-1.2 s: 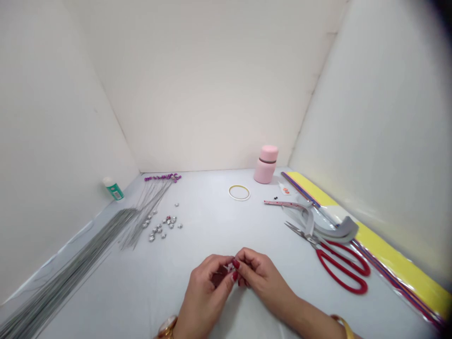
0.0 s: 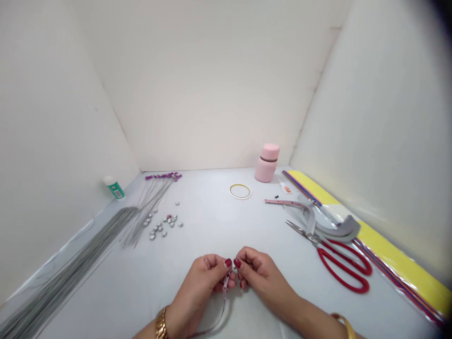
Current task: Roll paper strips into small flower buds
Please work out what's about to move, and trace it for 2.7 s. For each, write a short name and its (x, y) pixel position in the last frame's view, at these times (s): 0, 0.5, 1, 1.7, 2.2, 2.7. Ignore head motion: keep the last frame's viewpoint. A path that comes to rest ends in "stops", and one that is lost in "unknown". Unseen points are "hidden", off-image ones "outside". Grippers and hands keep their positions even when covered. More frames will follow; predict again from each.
pink patterned paper strip: (227, 282) (227, 285) (230, 270) (232, 263) (233, 271) (233, 268)

